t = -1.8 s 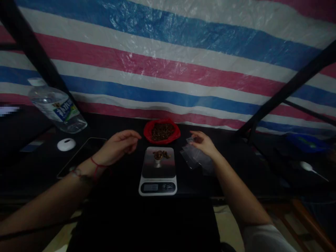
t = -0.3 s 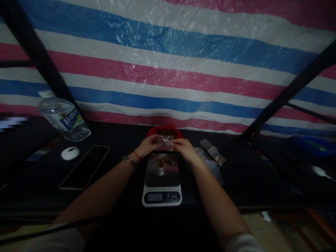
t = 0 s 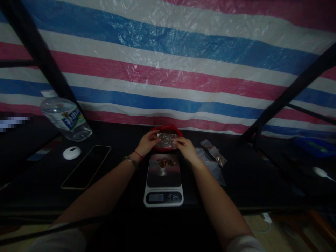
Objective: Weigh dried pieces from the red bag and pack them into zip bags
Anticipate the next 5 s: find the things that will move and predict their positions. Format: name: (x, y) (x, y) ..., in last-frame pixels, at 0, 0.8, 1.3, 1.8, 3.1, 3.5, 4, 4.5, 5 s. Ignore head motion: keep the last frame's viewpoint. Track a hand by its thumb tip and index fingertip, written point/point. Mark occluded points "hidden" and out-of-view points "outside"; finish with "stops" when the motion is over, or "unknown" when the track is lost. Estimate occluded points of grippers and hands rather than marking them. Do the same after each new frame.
small clear zip bag: (166, 141) (167, 140) (165, 141) (159, 140) (166, 144) (164, 143) (155, 138) (154, 137) (158, 142)
small clear plastic cup: (163, 165) (163, 165) (163, 165) (163, 165) (170, 144) (169, 140) (183, 140) (182, 148) hidden
left hand: (161, 139)/(160, 132) (164, 144)/(166, 132) (168, 149)/(169, 136) (165, 147)/(163, 132) (170, 151)/(167, 140) (170, 150)/(166, 140) (161, 139)/(156, 131) (161, 139)/(156, 133) (165, 147)/(163, 141)
right hand: (174, 143)/(171, 141) (170, 144)/(170, 135) (172, 142)/(167, 140) (173, 159)/(163, 154) (170, 148)/(168, 137) (171, 145)/(172, 132) (182, 145)/(179, 134) (178, 153)/(174, 147) (170, 162)/(166, 161)

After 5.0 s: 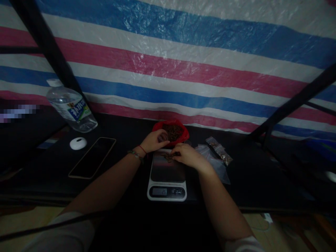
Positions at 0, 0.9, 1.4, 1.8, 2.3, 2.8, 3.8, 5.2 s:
small clear zip bag: (163, 137) (166, 143) (165, 138) (160, 133) (159, 132) (159, 133) (166, 142) (169, 140)
bunch of brown dried pieces: (170, 157) (170, 144) (166, 139) hidden hidden hidden hidden hidden
left hand: (169, 142)/(168, 136) (172, 152)/(171, 144) (169, 144)/(170, 136) (169, 136)/(163, 128) (167, 136)/(161, 127) (168, 137)/(162, 128) (170, 148)/(172, 140) (174, 151)/(174, 130)
right hand: (174, 157)/(170, 157) (173, 144)/(170, 143) (167, 140)/(164, 136) (172, 149)/(170, 137) (165, 159)/(160, 158) (169, 159)/(165, 161) (166, 144)/(166, 144) (173, 145)/(170, 146)

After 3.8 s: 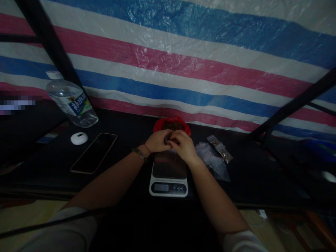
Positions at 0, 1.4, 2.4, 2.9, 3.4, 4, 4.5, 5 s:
small clear zip bag: (168, 139) (172, 137) (179, 133) (179, 138) (179, 141) stops
left hand: (172, 145)/(174, 137) (177, 148)/(177, 127) (178, 142)/(178, 135) (177, 141)/(179, 132) (176, 136)/(175, 136) stops
right hand: (169, 141)/(168, 141) (175, 143)/(173, 143) (178, 139)/(176, 135) (183, 133)/(181, 133) (182, 134)/(180, 134) (184, 134)/(182, 135) (179, 137)/(177, 138) (183, 134)/(177, 135)

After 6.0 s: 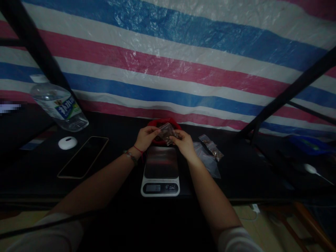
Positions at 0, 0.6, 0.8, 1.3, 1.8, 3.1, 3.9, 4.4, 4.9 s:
small clear zip bag: (168, 134) (228, 148) (227, 152) stops
small clear plastic cup: hidden (181, 142) (181, 142) (179, 141) (169, 129) (168, 132) (165, 136) (166, 134) (167, 133)
left hand: (161, 130)/(160, 131) (159, 133)/(160, 133) (156, 133)/(160, 133) (155, 135)/(159, 133) (158, 135)/(159, 134) (160, 134)/(163, 132) (161, 137)/(162, 136) (162, 134)/(166, 130) (162, 133)/(166, 130)
right hand: (169, 138)/(169, 133) (234, 150)/(236, 151) (233, 148)/(235, 147) (177, 143)/(176, 137) (170, 131)/(167, 126) (169, 136)/(167, 127) (165, 141)/(161, 135) (165, 138)/(164, 132) (165, 137)/(164, 129)

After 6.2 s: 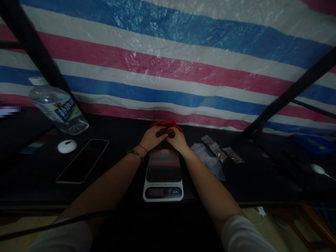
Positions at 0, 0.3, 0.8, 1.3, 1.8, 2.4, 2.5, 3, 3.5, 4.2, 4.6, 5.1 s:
small clear plastic cup: (165, 132) (157, 130) (152, 128) (155, 130) (159, 134) (159, 134) (159, 133) (158, 133) (165, 138) (166, 165) stops
small clear zip bag: hidden hidden hidden hidden hidden hidden hidden hidden hidden (196, 146) (197, 142) (171, 130)
left hand: (167, 135)/(167, 128) (162, 131)/(161, 127) (157, 128)/(155, 123) (161, 132)/(158, 125) (164, 136)/(164, 131) (164, 137)/(163, 133) (164, 136)/(163, 131) (162, 135)/(162, 127) (170, 146)/(175, 132) (164, 140)/(168, 133) (159, 133)/(159, 134) (165, 138)/(161, 122)
right hand: (167, 138)/(166, 131) (171, 137)/(166, 128) (164, 135)/(160, 133) (167, 136)/(164, 135) (163, 131)/(158, 129) (164, 129)/(160, 129) (165, 128)/(161, 128) (170, 123)/(167, 124) (192, 139)/(190, 138) (196, 148)/(193, 144) (202, 137)/(199, 137) (182, 132)/(181, 131)

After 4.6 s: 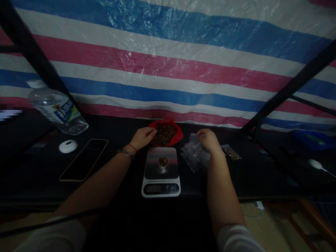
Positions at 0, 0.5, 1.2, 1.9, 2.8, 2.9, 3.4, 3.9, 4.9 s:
small clear zip bag: (195, 140) (168, 129) (148, 124) (149, 125) (151, 126) (151, 126) (151, 126) (152, 126) (160, 134)
bunch of brown dried pieces: hidden hidden hidden (163, 131) (162, 152) (162, 152) (165, 154) stops
left hand: (156, 132)/(157, 133) (162, 137)/(158, 121) (148, 127)/(148, 126) (149, 128)/(149, 127) (151, 129)/(151, 129) (151, 129)/(151, 129) (150, 129)/(150, 129) (151, 130)/(151, 130) (154, 130)/(154, 130)
right hand: (199, 135)/(196, 135) (178, 130)/(178, 130) (165, 136)/(161, 132) (166, 133)/(162, 131) (165, 154)/(160, 152) (165, 153)/(161, 153) (163, 133)/(160, 132) (166, 129)/(160, 129) (165, 135)/(165, 133)

